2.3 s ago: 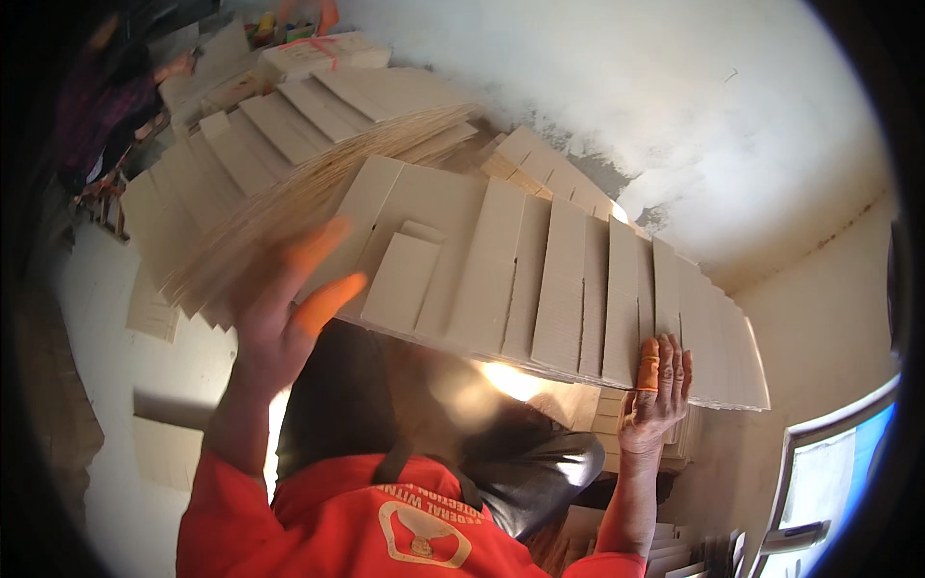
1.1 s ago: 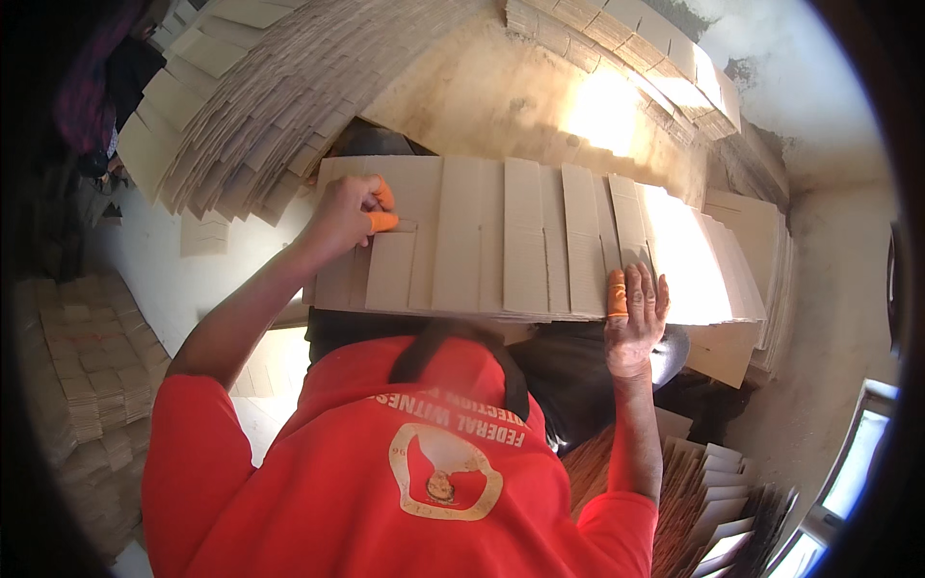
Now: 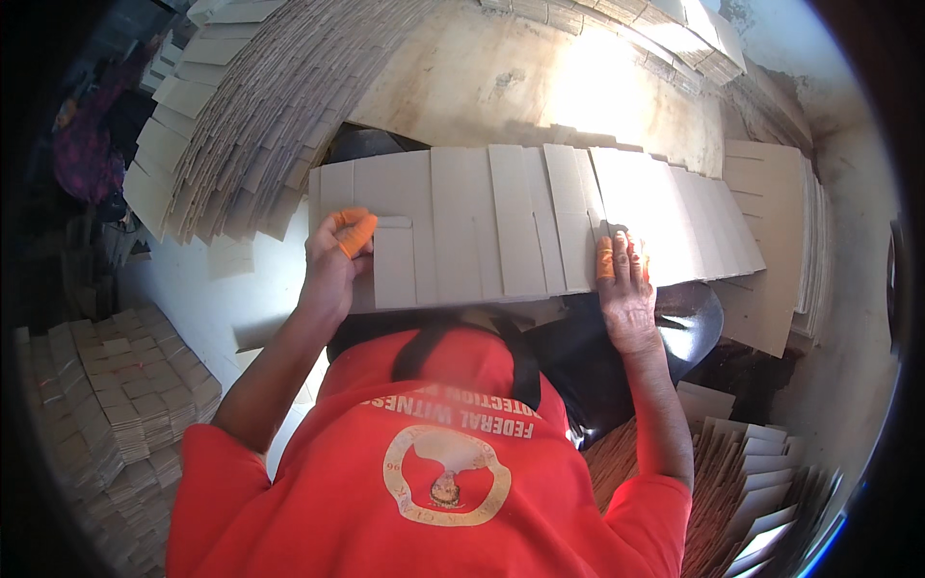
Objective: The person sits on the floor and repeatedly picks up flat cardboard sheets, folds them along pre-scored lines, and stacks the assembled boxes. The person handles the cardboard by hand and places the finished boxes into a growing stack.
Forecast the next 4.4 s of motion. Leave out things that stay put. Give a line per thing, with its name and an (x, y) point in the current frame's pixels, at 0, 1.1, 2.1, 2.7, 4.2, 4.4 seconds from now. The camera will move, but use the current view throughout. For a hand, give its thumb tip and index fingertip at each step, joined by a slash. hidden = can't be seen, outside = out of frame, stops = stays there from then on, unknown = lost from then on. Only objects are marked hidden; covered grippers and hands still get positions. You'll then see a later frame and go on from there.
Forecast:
flattened cardboard partition: (520, 224) (523, 225) (522, 216) (527, 207) hidden hidden
left hand: (368, 224)/(365, 213) (393, 180)/(388, 181) (394, 175)/(380, 167) (382, 147)/(366, 115) unknown
right hand: (607, 281)/(604, 241) (605, 280)/(604, 238) (601, 279)/(601, 238) (622, 252)/(612, 215) (781, 271)/(820, 261) (766, 286)/(797, 276)

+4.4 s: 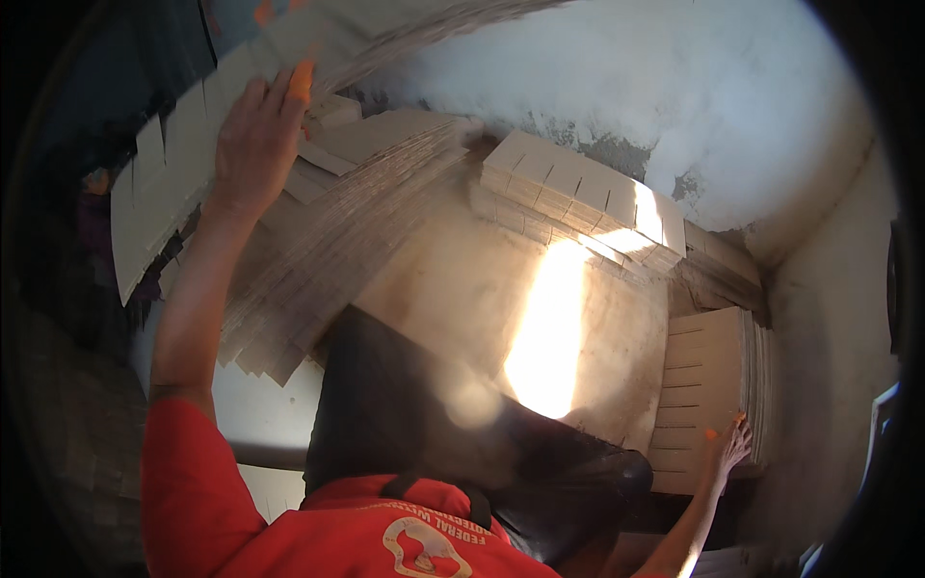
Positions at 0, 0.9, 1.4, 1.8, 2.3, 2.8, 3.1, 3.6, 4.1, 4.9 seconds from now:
flattened cardboard partition: (282, 79) (305, 188) (336, 157) stops
short slotted cardboard sheet: (701, 397) (715, 396) (767, 360) (757, 260) (708, 259) (705, 260) (713, 257) (736, 262) (743, 272) (739, 273)
long slotted cardboard strip: (578, 185) (578, 185) (578, 185) (578, 185) (578, 185) (587, 192) (589, 193) (579, 209) (562, 255) (595, 321)
left hand: (285, 119)/(295, 91) (328, 215)/(328, 190) (445, 291)/(454, 268) (579, 236)/(591, 211) (635, 237)/(643, 229) (642, 219)/(637, 216) (646, 225)/(657, 218) (642, 241)/(647, 237) (648, 305)/(662, 291) (664, 232)/(664, 230)
right hand: (716, 433)/(746, 414) (756, 428)/(766, 423) (795, 399)/(802, 389) (746, 332)/(750, 340) (705, 330)/(709, 334) (707, 330)/(711, 335) (710, 329)/(713, 334) (712, 322)/(714, 329) (710, 325)/(712, 329) (703, 327)/(708, 328)

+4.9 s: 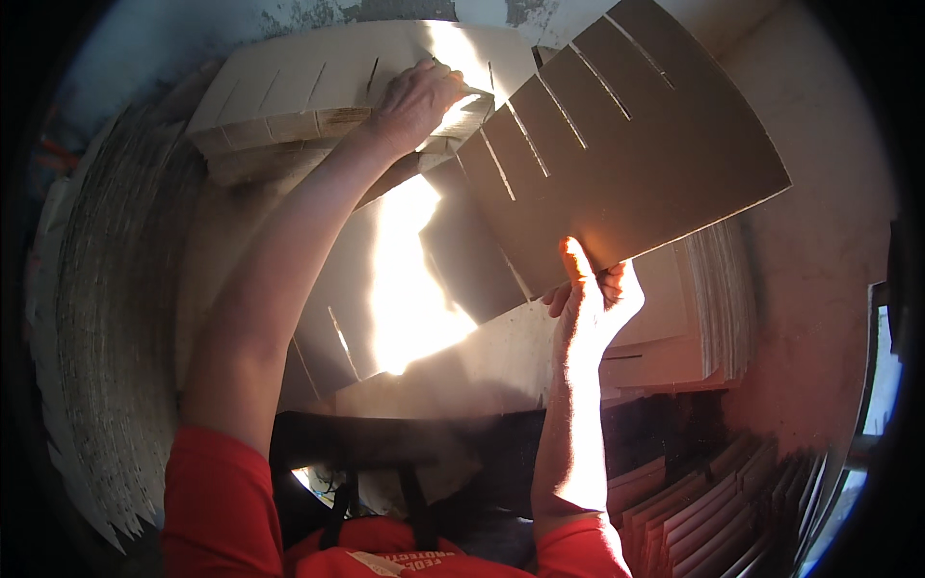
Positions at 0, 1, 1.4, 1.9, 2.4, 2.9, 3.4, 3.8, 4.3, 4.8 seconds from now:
short slotted cardboard sheet: (614, 152) (616, 154) (630, 153) (616, 158) (618, 147) (618, 149) (619, 186) (601, 172) (600, 177) (606, 178)
long slotted cardboard strip: (354, 72) (335, 101) (337, 137) (375, 272) (412, 268) (412, 314) hidden hidden hidden hidden
long slotted cardboard strip: hidden hidden (374, 43) (374, 43) (363, 72) (342, 174) (402, 275) (427, 266) (424, 271) (426, 306)
long slotted cardboard strip: hidden hidden hidden hidden hidden (386, 63) (386, 63) (372, 72) (355, 112) (381, 161)
left hand: (454, 94)/(454, 90) (424, 97)/(429, 83) (439, 155)/(442, 149) (510, 241)/(505, 188) (458, 100)/(457, 91) (483, 196)/(480, 200) (512, 288)/(510, 266) (448, 99)/(448, 92) (471, 117)/(473, 108) (484, 206)/(481, 214)
right hand: (570, 240)/(581, 237) (574, 238)/(583, 240) (574, 237)/(584, 236) (573, 257)/(583, 277) (566, 253)/(574, 265) (557, 246)/(569, 248) (591, 250)/(591, 260) (580, 262)/(577, 256) (578, 259)/(580, 255) (580, 244)/(585, 241)

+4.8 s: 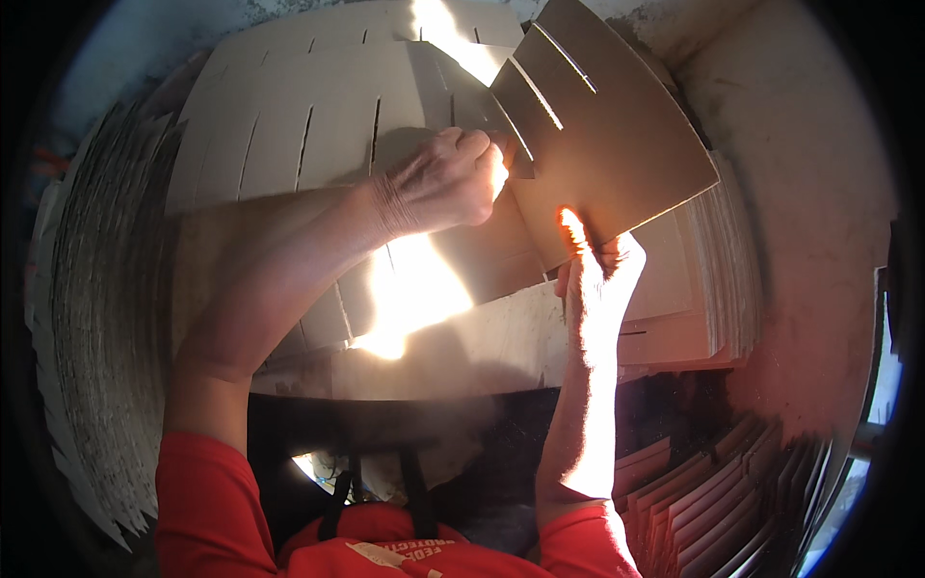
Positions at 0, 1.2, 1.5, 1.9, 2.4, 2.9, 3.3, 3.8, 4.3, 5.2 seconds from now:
short slotted cardboard sheet: (593, 144) (601, 152) (599, 151) (592, 144) (605, 151) (617, 158) (618, 152) (617, 147) (617, 146) (613, 131)
long slotted cardboard strip: (340, 130) (413, 239) (414, 230) (414, 231) (413, 273) hidden hidden hidden hidden hidden
long slotted cardboard strip: (354, 29) (353, 55) (347, 60) (348, 68) (350, 118) (425, 229) (428, 218) (422, 214) (422, 218) (356, 249)
long slotted cardboard strip: hidden hidden hidden hidden (360, 20) (360, 20) (357, 53) (355, 42) (354, 53) (338, 214)
left hand: (464, 177)/(460, 184) (449, 50)/(448, 46) (459, 57)/(463, 49) (468, 69)/(467, 64) (516, 156)/(504, 153) (543, 138)/(495, 92) (432, 73)/(430, 70) (441, 26)/(458, 13) (476, 22)/(486, 12) (518, 298)/(520, 273)
right hand: (566, 213)/(571, 211) (586, 217)/(593, 221) (583, 220)/(591, 231) (577, 224)/(588, 218) (608, 232)/(623, 211) (627, 240)/(632, 234) (628, 239)/(634, 229) (623, 244)/(618, 240) (618, 243)/(619, 246) (580, 249)/(671, 182)

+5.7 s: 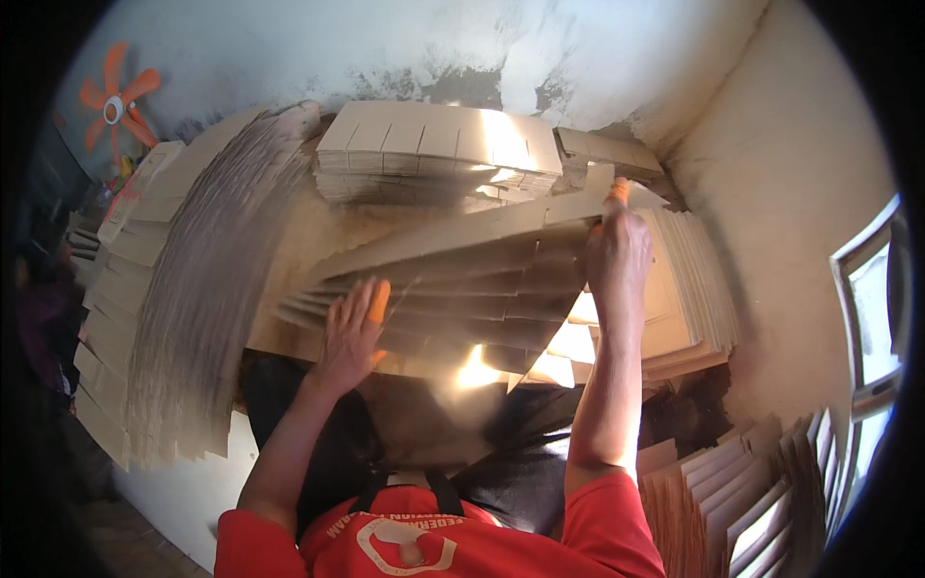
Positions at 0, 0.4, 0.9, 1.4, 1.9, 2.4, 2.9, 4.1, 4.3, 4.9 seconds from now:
short slotted cardboard sheet: (561, 289) (556, 301) (518, 280) (563, 271) (568, 288) stops
long slotted cardboard strip: (426, 354) (441, 320) (398, 340) (411, 330) (426, 344) (426, 346) (427, 338) (414, 358) (405, 359) (405, 359)
long slotted cardboard strip: (426, 329) (444, 307) (397, 303) (416, 290) (441, 306) (443, 311) (425, 312) (425, 312) (403, 314) (402, 317)
long slotted cardboard strip: (431, 306) (448, 289) (394, 279) (411, 271) (436, 280) (439, 281) (415, 288) (415, 288) (415, 288) (392, 287)
long slotted cardboard strip: (434, 285) (450, 271) (388, 258) (405, 255) (433, 257) (436, 256) (397, 268) stops
long slotted cardboard strip: (434, 263) (448, 252) (382, 241) (397, 240) (429, 238) (430, 234) (358, 258) stops
long slotted cardboard strip: (441, 234) (454, 233) (374, 225) (388, 222) (413, 218) (412, 217) (391, 232) stops
short slotted cardboard sheet: (650, 289) (650, 289) (650, 289) (650, 289) (650, 289) (650, 289) (718, 203) (580, 237) (580, 238) (556, 244)
left hand: (381, 345)/(380, 286) (366, 279)/(374, 248) (298, 316)/(256, 264) (238, 318)/(238, 308) (246, 305)/(265, 292) (226, 313)/(238, 300) (235, 319)/(233, 299) (483, 336)/(483, 323) (479, 303)/(479, 289) (467, 273)/(462, 270)
right hand: (609, 226)/(616, 188) (585, 199)/(588, 192) (494, 291)/(528, 244) (601, 347)/(598, 321) (627, 325)/(638, 301) (651, 288)/(680, 266) (749, 254)/(757, 235) (659, 277)/(664, 229) (658, 276)/(664, 226) (635, 299)/(641, 248)

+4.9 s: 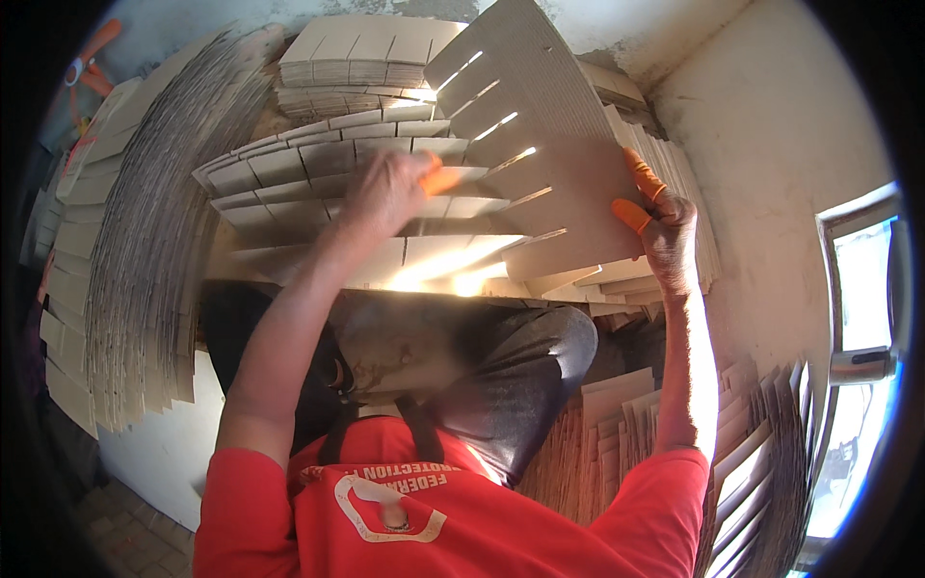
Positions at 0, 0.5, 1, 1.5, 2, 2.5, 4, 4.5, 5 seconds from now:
long slotted cardboard strip: (332, 124) (308, 136) (311, 122) (310, 121) (308, 120) (306, 123) (312, 118) (373, 105) (373, 105)
short slotted cardboard sheet: (535, 144) (527, 124) (517, 135) (493, 151) (484, 151) (486, 150) (483, 171) (482, 186) (482, 186)
short slotted cardboard sheet: (578, 144) (578, 144) (578, 144) (578, 144) (578, 144) (578, 144) (578, 144) (578, 144) (646, 147)
left hand: (437, 172)/(432, 169) (401, 107)/(403, 102) (398, 102)/(402, 105) (406, 103)/(406, 97) (405, 106)/(400, 103) (399, 108)/(393, 101) (407, 107)/(413, 99) (391, 195)/(402, 153) (329, 268)/(323, 224)
right hand: (621, 206)/(628, 154) (623, 218)/(635, 164) (613, 202)/(608, 147) (568, 216)/(565, 166) (560, 200)/(541, 169) (544, 180)/(528, 142) (497, 175)/(484, 167) (638, 199)/(661, 173) (681, 207)/(698, 195)

